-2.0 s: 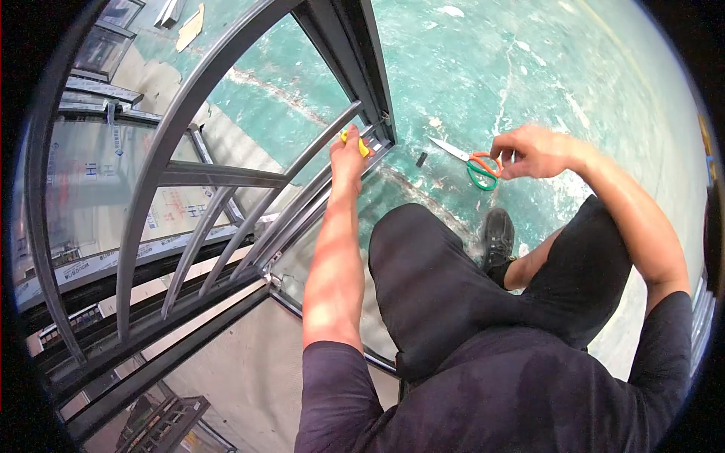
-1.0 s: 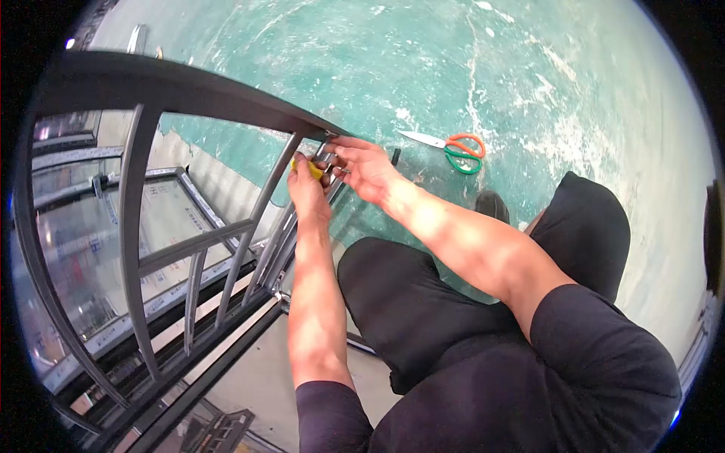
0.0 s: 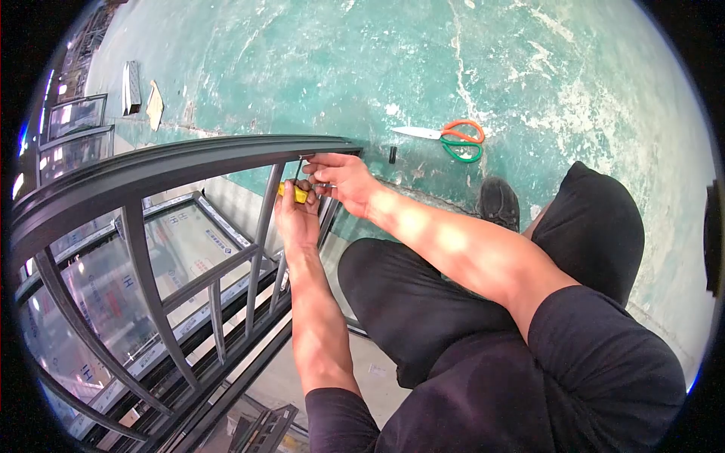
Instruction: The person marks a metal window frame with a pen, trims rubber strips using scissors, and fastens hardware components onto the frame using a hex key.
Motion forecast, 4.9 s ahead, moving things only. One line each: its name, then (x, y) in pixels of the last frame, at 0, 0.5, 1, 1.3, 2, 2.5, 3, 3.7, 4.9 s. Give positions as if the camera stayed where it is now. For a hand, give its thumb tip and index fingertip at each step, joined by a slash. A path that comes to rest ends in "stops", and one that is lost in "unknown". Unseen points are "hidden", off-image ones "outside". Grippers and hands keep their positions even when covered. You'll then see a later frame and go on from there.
yellow T-handle hex key: (296, 191) (294, 191) (294, 191) (294, 191) (294, 191) (296, 191) (294, 191) (296, 190) (278, 222)
left hand: (285, 181)/(294, 182) (286, 183)/(297, 180) (284, 189)/(296, 181) (284, 189)/(294, 181) (285, 188)/(293, 184) (283, 187)/(291, 182) (282, 188)/(288, 182) (283, 185)/(291, 180) (281, 203)/(288, 204)
right hand: (317, 174)/(307, 159) (316, 175)/(307, 160) (317, 175)/(307, 160) (316, 173)/(308, 160) (315, 171)/(307, 161) (314, 169)/(306, 160) (315, 164)/(308, 159) (310, 158)/(305, 160) (312, 153)/(306, 156)

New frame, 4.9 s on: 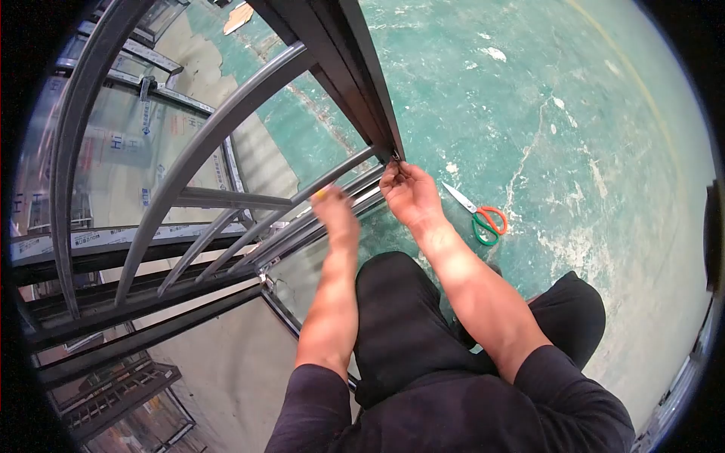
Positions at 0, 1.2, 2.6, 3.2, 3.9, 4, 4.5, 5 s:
yellow T-handle hex key: (321, 195) (363, 184) (360, 182) (357, 175) (360, 179) (360, 181) (358, 176) (364, 180)
left hand: (335, 181)/(341, 186) (366, 185)/(365, 177) (365, 182)/(366, 181) (365, 176)/(366, 171) (364, 176)/(366, 177) (365, 178)/(368, 177) (366, 178)/(363, 174) (353, 163)/(375, 168)
right hand: (403, 161)/(396, 159) (397, 173)/(393, 162) (393, 178)/(390, 160) (395, 177)/(390, 162) (394, 175)/(390, 162) (395, 175)/(390, 162) (395, 173)/(389, 161) (386, 210)/(382, 203)

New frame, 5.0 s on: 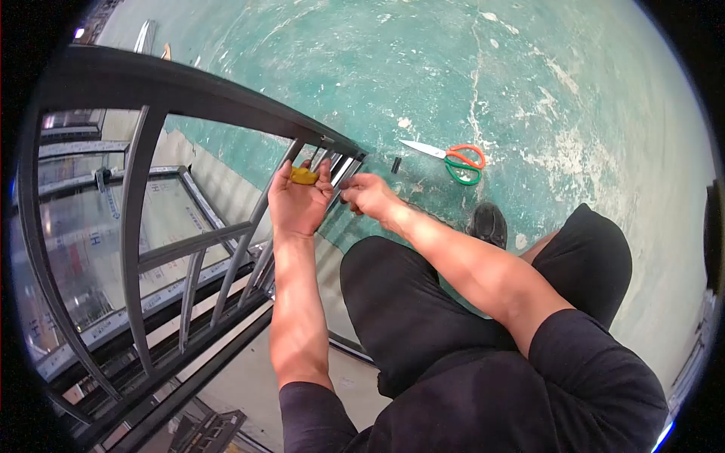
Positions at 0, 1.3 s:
left hand: (286, 164)/(310, 159) (302, 157)/(309, 170)

